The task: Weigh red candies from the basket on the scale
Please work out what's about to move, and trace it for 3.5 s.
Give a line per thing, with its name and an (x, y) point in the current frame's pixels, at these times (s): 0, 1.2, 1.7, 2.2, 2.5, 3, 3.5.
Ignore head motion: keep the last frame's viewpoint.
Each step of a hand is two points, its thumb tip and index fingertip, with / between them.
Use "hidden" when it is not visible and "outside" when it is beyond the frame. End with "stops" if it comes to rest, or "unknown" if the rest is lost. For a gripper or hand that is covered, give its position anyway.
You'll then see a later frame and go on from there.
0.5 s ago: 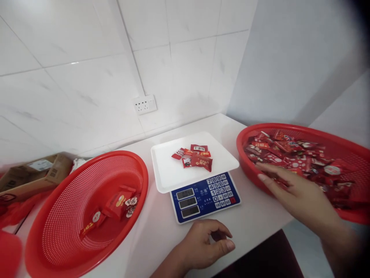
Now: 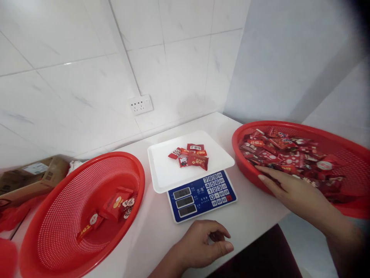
small dark red candy: hidden hidden hidden (250, 143) (203, 142) (180, 145) (180, 145)
right hand: (260, 176)/(255, 168) (276, 151)/(267, 153) (264, 154)/(257, 149) (247, 149)/(244, 136) (210, 147)/(211, 128) (226, 210)/(227, 216) (216, 216)/(219, 229)

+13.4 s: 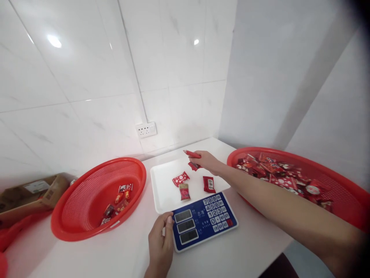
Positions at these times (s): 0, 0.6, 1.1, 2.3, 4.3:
red and black candy: (194, 165) (195, 190) stops
plain red candy packet: (193, 154) (199, 161) (201, 172) (225, 261) (194, 232)
left hand: (171, 218)/(174, 215) (172, 219)/(174, 216) (171, 219)/(175, 216) (222, 265)/(223, 258) (194, 247)/(194, 224)
right hand: (189, 160)/(193, 161) (198, 167)/(198, 167) (203, 176)/(202, 176) (227, 276)/(221, 274) (257, 174)/(264, 180)

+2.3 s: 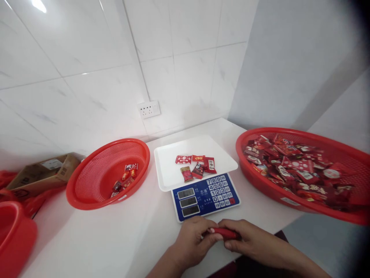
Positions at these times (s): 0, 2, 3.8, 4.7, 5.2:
plain red candy packet: (224, 233) (196, 208) (220, 236) stops
red and white patterned candy: hidden (271, 150) (200, 159) stops
left hand: (221, 236)/(222, 231) (195, 221)/(196, 201) (214, 235)/(213, 238) unknown
right hand: (225, 245)/(219, 243) (270, 156)/(277, 162) (221, 226)/(213, 227) stops

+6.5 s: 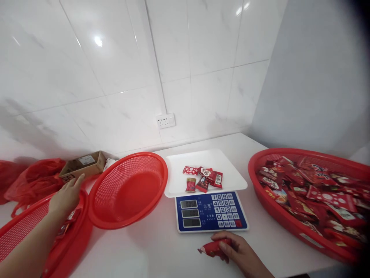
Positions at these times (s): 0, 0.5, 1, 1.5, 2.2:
red polka-dot candy: (191, 171) (191, 171) (189, 172) (169, 176) (138, 183)
red plastic mesh basket: (43, 236) (50, 230) stops
left hand: (77, 185)/(88, 174) (195, 191)/(193, 165) (191, 176)/(191, 171) (167, 168)/(165, 157) (223, 180)/(216, 169)

